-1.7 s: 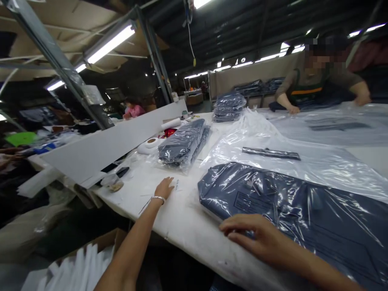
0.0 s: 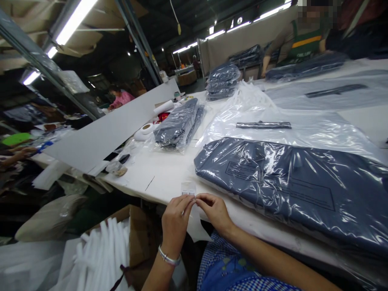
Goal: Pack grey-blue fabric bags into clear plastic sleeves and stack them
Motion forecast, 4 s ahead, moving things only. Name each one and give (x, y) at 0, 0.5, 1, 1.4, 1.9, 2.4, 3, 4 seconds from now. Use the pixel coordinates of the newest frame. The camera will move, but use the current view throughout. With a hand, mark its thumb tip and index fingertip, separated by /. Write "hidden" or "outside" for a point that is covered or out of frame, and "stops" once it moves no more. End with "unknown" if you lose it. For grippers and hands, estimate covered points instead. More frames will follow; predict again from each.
small white barcode sticker: (187, 194) (189, 196) (168, 190) (144, 184) (158, 182) (210, 174) (263, 170) (271, 160)
translucent sticker backing sheet: (193, 212) (193, 212) (177, 200) (168, 156) (172, 163) stops
left hand: (194, 203)/(196, 196) (191, 205)/(193, 200) (167, 193)/(168, 193) (140, 189)/(141, 190) (155, 187)/(154, 186) (208, 186)/(210, 180) (258, 169)/(253, 159) (259, 161)/(266, 158)
right hand: (196, 200)/(194, 199) (194, 202)/(192, 203) (185, 192)/(185, 193) (173, 163)/(175, 164) (174, 172)/(176, 169) (214, 177)/(212, 180) (271, 172)/(271, 167) (278, 163)/(276, 157)

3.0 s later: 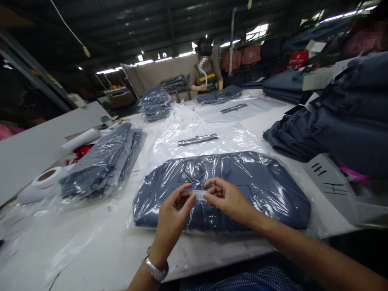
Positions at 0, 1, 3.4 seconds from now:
grey-blue bag in clear sleeve: (218, 191) (218, 191) (165, 172)
small white barcode sticker: (199, 195) (208, 176) (153, 162)
left hand: (194, 197)/(190, 185) (199, 181)/(203, 176) (75, 226)/(75, 225)
right hand: (205, 196)/(205, 189) (213, 177)/(211, 172) (215, 120)/(223, 101)

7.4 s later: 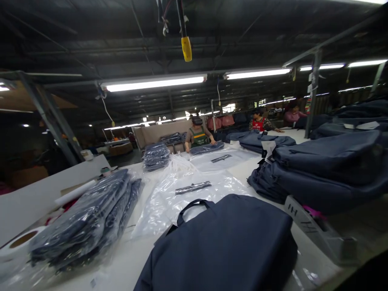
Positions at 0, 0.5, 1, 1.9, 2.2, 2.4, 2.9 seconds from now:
grey-blue fabric bag with handles: hidden hidden (216, 283) outside stops

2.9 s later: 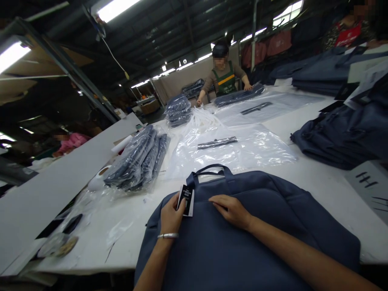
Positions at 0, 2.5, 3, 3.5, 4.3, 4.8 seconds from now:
grey-blue fabric bag with handles: (239, 234) hidden (230, 206) (201, 145) (217, 216) (220, 216)

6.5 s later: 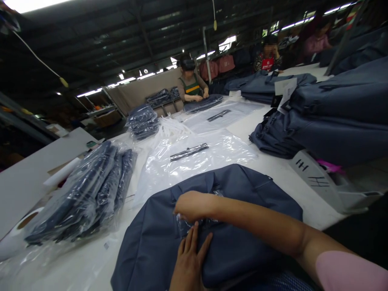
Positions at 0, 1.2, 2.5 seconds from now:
grey-blue fabric bag with handles: (206, 226) (224, 218) (212, 206)
left hand: (207, 284)/(209, 234) (187, 172)/(186, 176) (174, 170)/(175, 168)
right hand: (180, 220)/(179, 222) (161, 233)/(158, 234) (202, 158)/(198, 154)

